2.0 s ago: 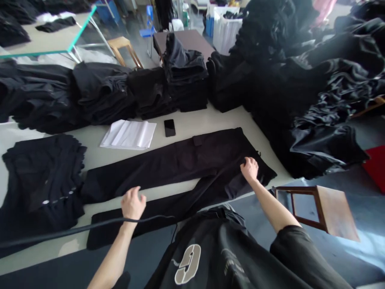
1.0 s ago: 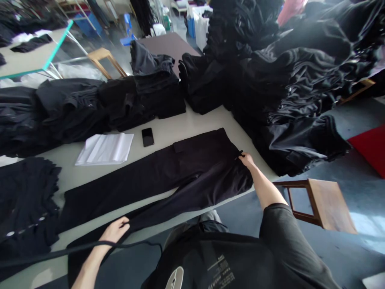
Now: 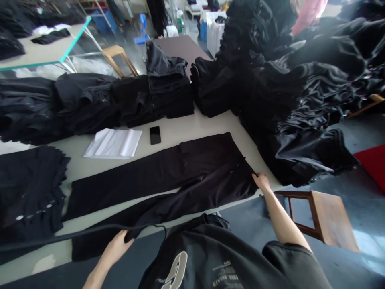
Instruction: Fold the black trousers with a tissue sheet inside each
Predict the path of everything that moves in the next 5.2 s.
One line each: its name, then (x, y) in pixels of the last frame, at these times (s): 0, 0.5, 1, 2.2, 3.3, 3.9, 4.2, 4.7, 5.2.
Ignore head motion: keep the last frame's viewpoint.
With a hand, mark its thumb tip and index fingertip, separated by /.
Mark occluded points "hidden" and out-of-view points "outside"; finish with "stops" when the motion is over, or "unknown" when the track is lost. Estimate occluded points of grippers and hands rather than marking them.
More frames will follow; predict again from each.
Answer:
black trousers: (179, 181) (174, 183) (178, 184) (179, 183) (173, 178) (179, 184) (189, 190) (190, 190) (184, 192)
left hand: (132, 236)/(131, 231) (77, 231)/(77, 231) (156, 232)/(160, 215) (106, 243)/(110, 237) (153, 164)/(154, 163) (153, 169)/(154, 168) (139, 193)/(142, 188) (106, 216)/(108, 211) unknown
right hand: (254, 174)/(256, 173) (250, 181)/(255, 182) unknown

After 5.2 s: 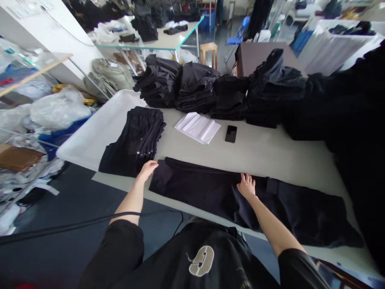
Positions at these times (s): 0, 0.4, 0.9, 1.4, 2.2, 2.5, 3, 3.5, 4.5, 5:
black trousers: (244, 199) (241, 197) (237, 197) (238, 200) (226, 197) (226, 197) (230, 194) (229, 195) (245, 196) (245, 196)
right hand: (240, 184)/(242, 174) (240, 179)/(242, 172) (239, 174)/(238, 174) (237, 178)/(236, 177) (254, 183)/(254, 181) (260, 185)/(259, 180) (303, 193)/(312, 189) (332, 239)/(340, 232) (329, 209)/(342, 208) (244, 178)/(243, 177)

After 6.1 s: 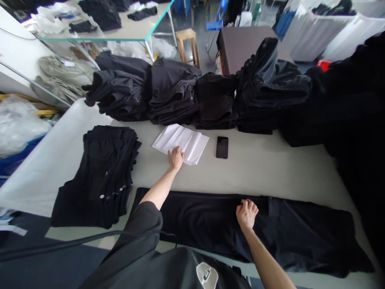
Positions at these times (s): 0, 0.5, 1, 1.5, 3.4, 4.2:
white tissue sheet: (181, 144) (182, 145) (175, 141) (177, 205) (204, 238) (210, 230)
left hand: (183, 154)/(181, 147) (183, 156)/(184, 156) (164, 145)/(164, 145) (169, 197)/(174, 200) unknown
right hand: (242, 205)/(241, 202) (242, 206)/(241, 202) (242, 206)/(242, 202) (201, 197)/(191, 200) (227, 241)/(229, 245) (238, 236)/(240, 239)

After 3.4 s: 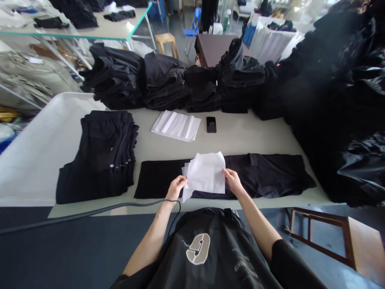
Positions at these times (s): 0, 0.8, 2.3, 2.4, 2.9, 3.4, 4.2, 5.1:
white tissue sheet: (206, 173) (209, 182) (211, 176) stops
right hand: (223, 169)/(224, 177) (231, 179)/(232, 183) (234, 173)/(232, 174) (234, 173)/(232, 174) (232, 171)/(232, 169) (233, 166)/(233, 166) (226, 172)/(227, 165) (232, 174)/(232, 175)

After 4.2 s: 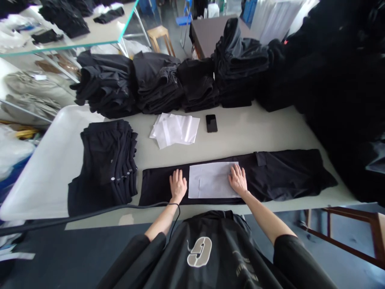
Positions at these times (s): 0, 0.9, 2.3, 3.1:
black trousers: (242, 177) (242, 177) (260, 175) (257, 175)
left hand: (184, 179)/(182, 171) (179, 186)/(178, 186) (225, 182)/(227, 175) (233, 165)/(235, 164)
right hand: (230, 175)/(231, 167) (238, 176)/(237, 177) (243, 173)/(240, 171) (241, 188)/(241, 188)

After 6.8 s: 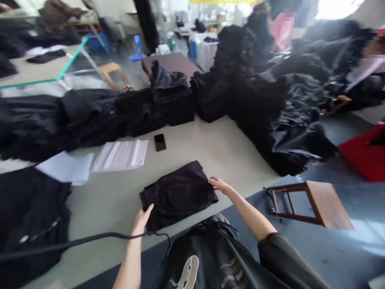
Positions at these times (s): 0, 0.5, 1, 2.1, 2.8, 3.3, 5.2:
black trousers: (179, 193) (188, 189) (304, 146) hidden hidden hidden hidden
black trousers: hidden hidden hidden (55, 211) outside outside (59, 230)
left hand: (153, 203)/(152, 205) (167, 191)/(167, 190) (282, 151)/(273, 148) (250, 166)/(249, 164) (49, 255)/(31, 262) (9, 266)/(19, 260) (115, 215)/(120, 210)
right hand: (209, 183)/(209, 181) (216, 179)/(217, 180) (356, 129)/(351, 128) unknown

